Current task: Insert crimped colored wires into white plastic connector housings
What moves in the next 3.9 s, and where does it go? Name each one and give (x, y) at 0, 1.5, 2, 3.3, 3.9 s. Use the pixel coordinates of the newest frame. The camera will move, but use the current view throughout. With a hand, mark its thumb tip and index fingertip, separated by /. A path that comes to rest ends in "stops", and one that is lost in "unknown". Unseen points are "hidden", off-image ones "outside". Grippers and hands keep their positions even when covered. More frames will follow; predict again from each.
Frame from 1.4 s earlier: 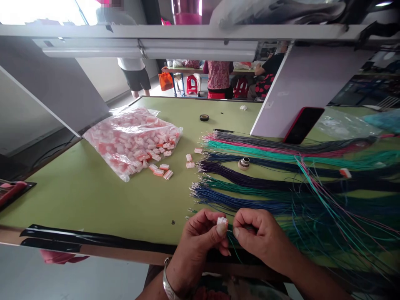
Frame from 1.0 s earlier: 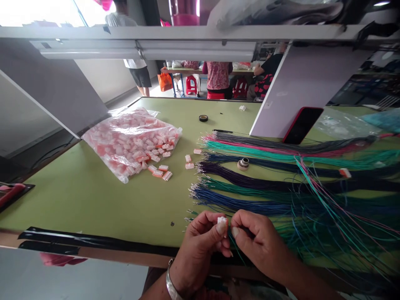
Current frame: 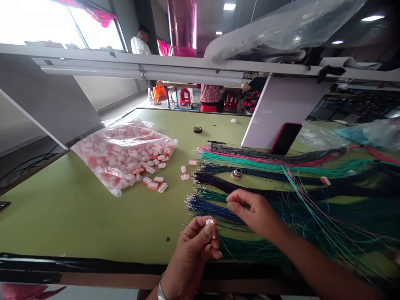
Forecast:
white and orange connector housing: (212, 227) (213, 228) (216, 231) (218, 233) (219, 234)
green crimped wire: (226, 249) (225, 250) (229, 255) (232, 257) (233, 258)
blue crimped wire: (229, 230) (227, 234) (230, 237) (232, 239) hidden
dark crimped wire: hidden (226, 223) (231, 227) (233, 230) (231, 233)
left hand: (214, 225)/(215, 225) (214, 226)/(216, 224) (217, 229)/(218, 226) (221, 234)/(220, 230) (223, 234)/(221, 232)
right hand: (229, 206)/(230, 208) (232, 221)/(233, 229) (238, 227)/(240, 237) (239, 228)/(243, 241) (238, 233)/(236, 241)

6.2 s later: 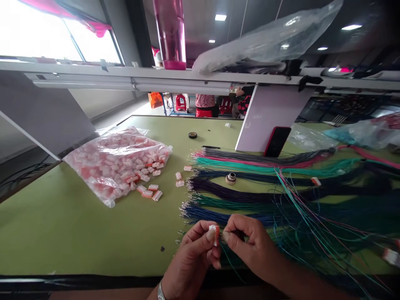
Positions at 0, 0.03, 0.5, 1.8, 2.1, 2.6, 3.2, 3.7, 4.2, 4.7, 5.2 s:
white and orange connector housing: (214, 233) (214, 231) (206, 215) (208, 217) (210, 219) (212, 220) (213, 221) (215, 222) stops
dark crimped wire: (223, 232) (223, 230) (221, 220) hidden hidden hidden hidden hidden hidden hidden hidden
navy crimped wire: hidden hidden (240, 175) (223, 209) (219, 216) (220, 218) (221, 220) (222, 220) (221, 221) (222, 224) (221, 224)
left hand: (215, 230)/(216, 230) (215, 228)/(216, 228) (209, 212)/(211, 213) (210, 215)/(211, 215) (211, 216)/(212, 215) (213, 218)/(215, 218) (216, 219)/(215, 219) (218, 220)/(217, 224) stops
right hand: (224, 233)/(229, 245) (224, 231)/(228, 241) (239, 177)/(241, 174) (229, 206)/(228, 210) (226, 215)/(225, 220) (226, 217)/(228, 225) (225, 220)/(230, 227) (223, 219)/(227, 229) (222, 220)/(227, 229) (225, 222)/(229, 230) (227, 225)/(230, 233)

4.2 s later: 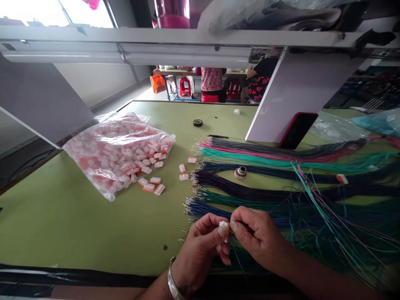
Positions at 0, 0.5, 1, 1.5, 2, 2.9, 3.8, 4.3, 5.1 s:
white and orange connector housing: (224, 228) (225, 230) (224, 229) (223, 230) (216, 199) (211, 194) (216, 200) (217, 201) (219, 204)
navy crimped wire: (231, 225) (231, 228) (230, 228) (230, 229) (232, 213) (226, 201) (227, 216) (227, 218) hidden
teal crimped wire: hidden hidden hidden hidden hidden (236, 149) (225, 185) (228, 196) (229, 202)
left hand: (228, 226)/(227, 228) (229, 226)/(227, 230) (228, 226)/(226, 229) (228, 227)/(227, 230) (220, 196)/(219, 197) (213, 191)/(214, 193) (217, 196)/(218, 197) (218, 198)/(219, 197) (222, 201)/(222, 203)
right hand: (232, 224)/(237, 234) (235, 227)/(241, 237) (237, 229)/(241, 240) (235, 233)/(242, 243) (249, 165)/(247, 167) (238, 153)/(236, 154) (227, 186)/(228, 192) (235, 196)/(237, 205) (233, 203)/(236, 210)

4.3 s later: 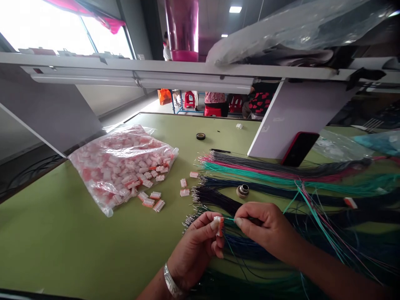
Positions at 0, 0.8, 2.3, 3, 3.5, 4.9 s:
pink crimped wire: hidden hidden hidden (240, 163) (240, 164) (242, 195)
right hand: (239, 219)/(241, 230) (237, 227)/(240, 235) (246, 179)/(243, 177) (240, 168)/(239, 163) (239, 169)/(238, 163) (248, 197)/(244, 199)

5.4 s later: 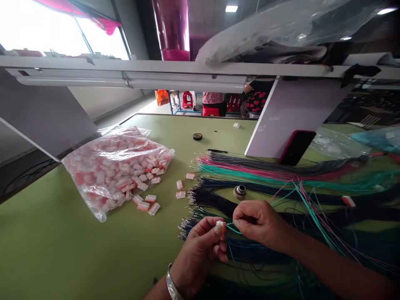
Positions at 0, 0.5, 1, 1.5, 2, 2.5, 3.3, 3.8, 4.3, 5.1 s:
white and orange connector housing: (221, 228) (225, 227) (239, 224) (242, 221) (238, 222) (236, 224) (222, 209) (222, 210) (226, 212) (228, 214)
teal crimped wire: (234, 230) (236, 233) (244, 230) (246, 229) (243, 229) (242, 231) (237, 218) (237, 218) (240, 220) (236, 224)
pink crimped wire: (232, 222) (233, 224) (241, 222) (243, 220) (240, 220) (239, 223) (235, 204) (236, 205) (239, 208) (235, 214)
gray crimped wire: hidden hidden hidden hidden hidden hidden (237, 160) (238, 160) (244, 202) (235, 217)
left hand: (223, 223)/(225, 226) (227, 224)/(227, 228) (239, 223)/(234, 226) (241, 220)/(237, 223) (239, 220)/(234, 224) (238, 223)/(234, 226) (222, 207)/(223, 209) (222, 207)/(223, 208) (227, 210)/(227, 209) (229, 213)/(231, 213)
right hand: (237, 222)/(241, 229) (239, 224)/(242, 232) (248, 223)/(249, 231) (246, 219)/(250, 227) (243, 221)/(247, 229) (242, 222)/(248, 231) (236, 161)/(236, 158) (240, 161)/(240, 166) (250, 206)/(246, 208) (240, 220)/(242, 227)

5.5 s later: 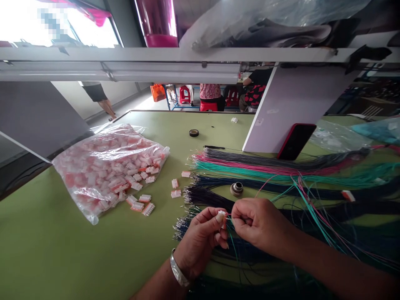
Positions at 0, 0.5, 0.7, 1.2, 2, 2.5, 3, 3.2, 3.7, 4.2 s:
white and orange connector housing: (223, 217) (223, 219) (223, 220) (223, 221) (231, 232) outside outside hidden hidden hidden
teal crimped wire: (232, 227) hidden hidden hidden (243, 233) hidden hidden hidden hidden hidden
pink crimped wire: (230, 215) (253, 191) (255, 193) (255, 193) (242, 218) outside hidden hidden hidden hidden
gray crimped wire: (231, 218) (230, 220) (231, 220) (230, 221) (242, 222) hidden hidden hidden hidden hidden
left hand: (226, 214)/(226, 215) (228, 218)/(225, 221) (228, 218)/(225, 220) (228, 218)/(225, 221) (232, 221)/(230, 220) (244, 283)/(249, 243) (234, 273)/(243, 249) (224, 271)/(226, 242) (148, 243)/(147, 222) (158, 224)/(162, 215)
right hand: (238, 219)/(240, 228) (235, 219)/(239, 229) (235, 219)/(239, 229) (234, 220)/(238, 230) (243, 226)/(244, 208) outside outside outside outside outside

